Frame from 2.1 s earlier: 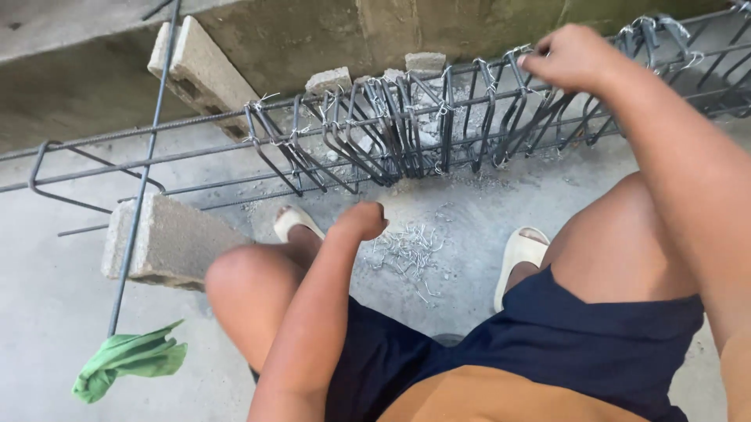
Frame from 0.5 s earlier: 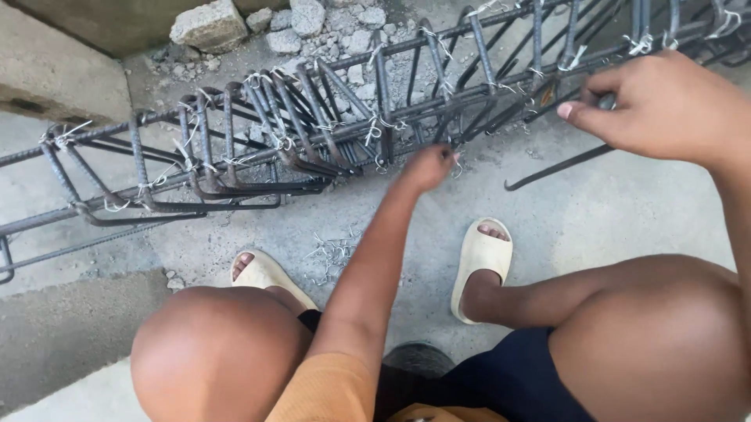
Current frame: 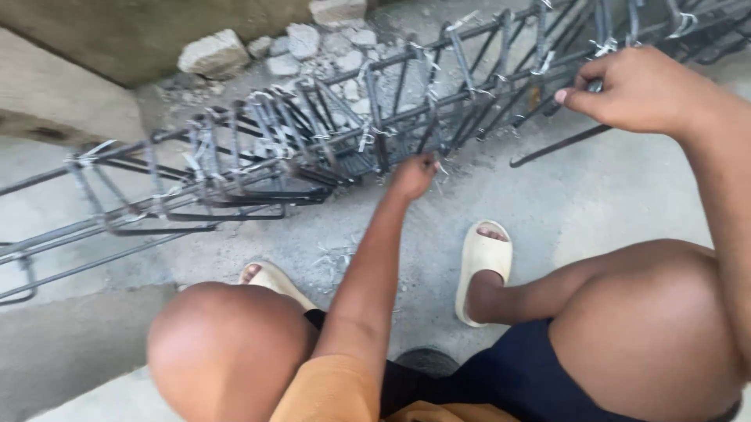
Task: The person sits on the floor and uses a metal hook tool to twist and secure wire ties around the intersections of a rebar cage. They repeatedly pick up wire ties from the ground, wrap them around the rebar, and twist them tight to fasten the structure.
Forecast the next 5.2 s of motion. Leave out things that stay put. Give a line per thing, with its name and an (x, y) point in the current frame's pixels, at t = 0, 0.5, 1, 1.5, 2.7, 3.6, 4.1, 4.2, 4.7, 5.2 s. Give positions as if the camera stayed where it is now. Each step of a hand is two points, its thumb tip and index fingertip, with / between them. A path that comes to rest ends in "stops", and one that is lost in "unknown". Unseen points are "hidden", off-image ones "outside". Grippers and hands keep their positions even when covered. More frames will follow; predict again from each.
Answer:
T-handled metal hook tool: (587, 135) (549, 184) (477, 185) (493, 178) (520, 193) (527, 181) (532, 189) (532, 187) (531, 189) (520, 184)
bent silver wire tie: (439, 166) (448, 180) (434, 165) (455, 156) (450, 188) (404, 168) hidden hidden hidden (426, 171)
left hand: (438, 166)/(434, 161) (438, 183)/(444, 176) (423, 161)/(432, 151) (450, 165)/(465, 168) (457, 186)/(458, 186) (409, 166)/(409, 173) (412, 159)/(411, 166) (414, 161)/(413, 168) (417, 162)/(415, 170) (425, 172)/(422, 178)
right hand: (575, 96)/(595, 95) (494, 162)/(507, 144) (454, 155)/(461, 148) (466, 149)/(464, 157) (485, 171)/(497, 176) (495, 164)/(500, 166) (508, 170)/(512, 173) (508, 170)/(512, 173) (509, 171)/(513, 177) (493, 164)/(507, 172)

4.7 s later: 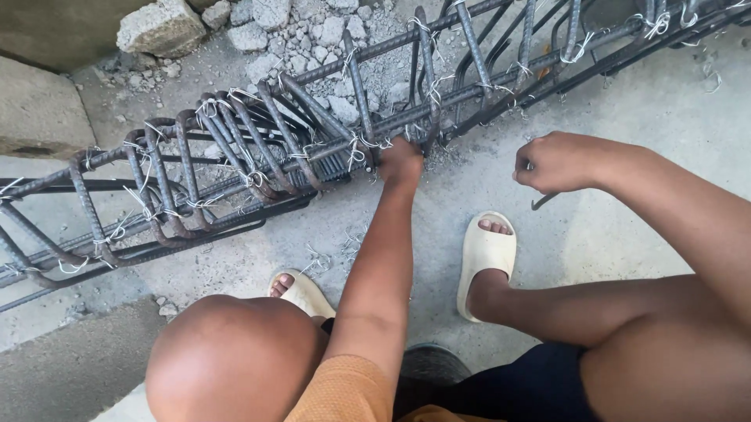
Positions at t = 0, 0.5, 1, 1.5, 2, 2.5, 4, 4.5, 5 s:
T-handled metal hook tool: (552, 195) (538, 189) (480, 170) (488, 169) (475, 190) (484, 197) (464, 181) (462, 184) (467, 166)
bent silver wire tie: hidden (426, 157) (415, 168) (409, 175) (405, 170) (402, 171) (395, 178) (388, 177) (386, 179)
left hand: (412, 146)/(410, 155) (422, 158)/(418, 163) (423, 158)/(426, 162) (426, 157)/(431, 162) (427, 151)/(442, 155) (429, 152)/(442, 153) (426, 158)/(432, 157) (422, 158)/(426, 157) (423, 156)/(425, 155)
right hand: (527, 176)/(529, 177) (508, 166)/(522, 172) (488, 167)/(499, 165) (474, 211)/(492, 202) (460, 250)/(484, 234) (483, 264)/(500, 249) (479, 179)/(503, 204) (448, 230)/(480, 227) (471, 198)/(490, 202)

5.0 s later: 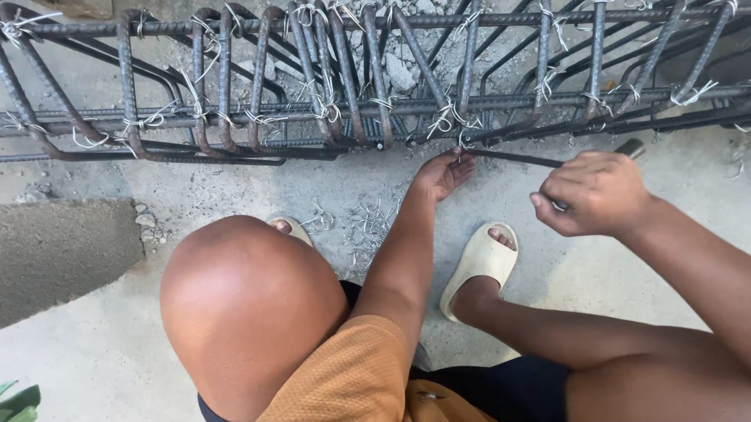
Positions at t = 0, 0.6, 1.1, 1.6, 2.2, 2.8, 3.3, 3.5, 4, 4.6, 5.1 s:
T-handled metal hook tool: (540, 161) (498, 181) (517, 188) (518, 175) (482, 194) (498, 166) (499, 157) (507, 161) (501, 172) (505, 179) (495, 192)
bent silver wire tie: (460, 149) (453, 130) stops
left hand: (458, 151)/(460, 151) (471, 152)/(487, 155) (491, 140)/(506, 143) (509, 121)/(511, 137) (485, 126)/(487, 136) (500, 119)/(507, 135) (492, 118)/(498, 117) (484, 119)/(486, 120) (482, 123)/(484, 123) (491, 127)/(499, 127) (495, 138)/(499, 140)
right hand: (535, 192)/(549, 201) (471, 252)/(488, 234) (496, 251)/(503, 230) (526, 197)/(524, 199) (455, 220)/(470, 196) (499, 221)/(509, 179) (509, 202)/(509, 169) (498, 231)/(532, 185) (529, 200)/(524, 205) (507, 224)/(510, 214) (506, 240)/(532, 213)

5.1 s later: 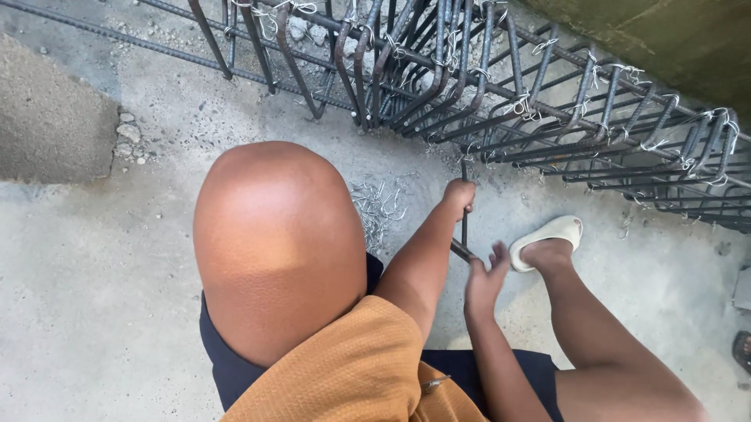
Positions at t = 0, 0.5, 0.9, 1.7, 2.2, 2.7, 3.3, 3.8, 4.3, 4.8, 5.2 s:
T-handled metal hook tool: (465, 223) (470, 225) (464, 227) (470, 229) (484, 230) (476, 226) (471, 219) (453, 210) (452, 218) (476, 242) (495, 242)
left hand: (474, 185)/(475, 189) (482, 182)/(481, 189) (472, 179)/(472, 190) (472, 183)/(472, 193) (480, 179)/(479, 191) (473, 185)/(474, 193) (458, 182)/(471, 197) (421, 189)/(430, 199) (439, 199)/(443, 210) (468, 213)/(465, 216) (459, 211)/(456, 215)
right hand: (471, 257)/(496, 245) (476, 245)/(472, 239) (470, 247)/(470, 231) (469, 250)/(470, 239) (483, 255)/(485, 237) (466, 248)/(480, 232) (470, 258)/(485, 227) (454, 253)/(448, 238) (448, 259)/(445, 248) (477, 284)/(483, 283) (504, 274)/(509, 271)

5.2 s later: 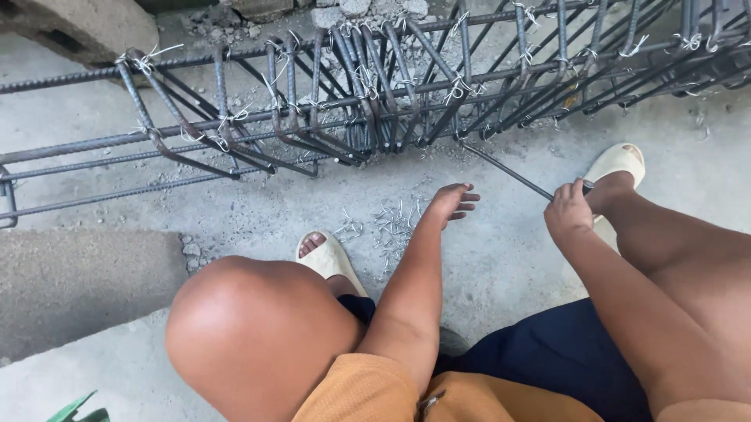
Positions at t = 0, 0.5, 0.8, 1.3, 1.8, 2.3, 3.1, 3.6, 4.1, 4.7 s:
T-handled metal hook tool: (528, 184) (469, 205) (469, 212) (470, 210) (527, 237) outside outside outside (590, 383) (571, 331)
left hand: (467, 182)/(471, 184) (469, 180)/(470, 183) (471, 184)/(472, 195) (465, 171)/(476, 186) (418, 184)/(438, 199) (430, 192)/(437, 208) (394, 208)/(397, 220) (387, 225)/(383, 218) (404, 215)/(404, 204) (399, 200)/(406, 207)
right hand: (556, 211)/(562, 204) (481, 246)/(474, 244) (480, 261)/(471, 253) (481, 271)/(482, 259) (563, 258)/(553, 249) outside outside outside (608, 400)/(574, 397) (604, 359)/(590, 334)

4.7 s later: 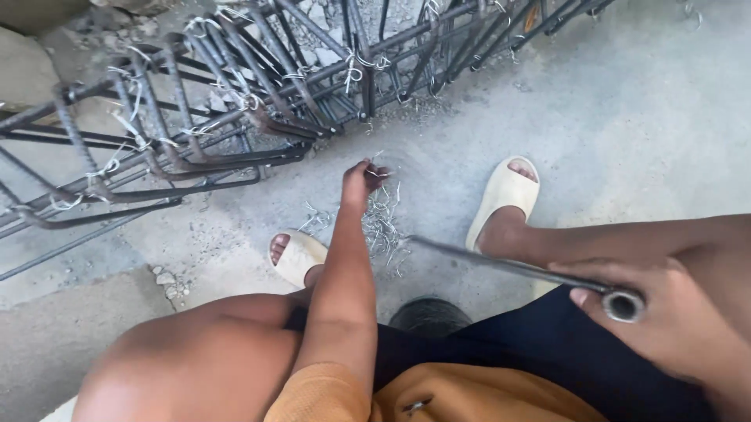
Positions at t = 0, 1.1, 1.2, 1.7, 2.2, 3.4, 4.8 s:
T-handled metal hook tool: (546, 275) (504, 284) (508, 294) (521, 255) (535, 157) (515, 183) outside
bent silver wire tie: (378, 168) (436, 221) (448, 251) (526, 389) (289, 111) hidden hidden
left hand: (365, 161)/(374, 167) (466, 229)/(438, 207) (481, 271)/(457, 262) (542, 412)/(556, 383) (290, 122)/(302, 115) (317, 32)/(291, 47) (349, 89)/(356, 37)
right hand: (582, 301)/(566, 275) (540, 309)/(504, 260) (541, 319)/(505, 278) (561, 295)/(529, 241) (593, 182)/(577, 178) (547, 204)/(552, 208) outside

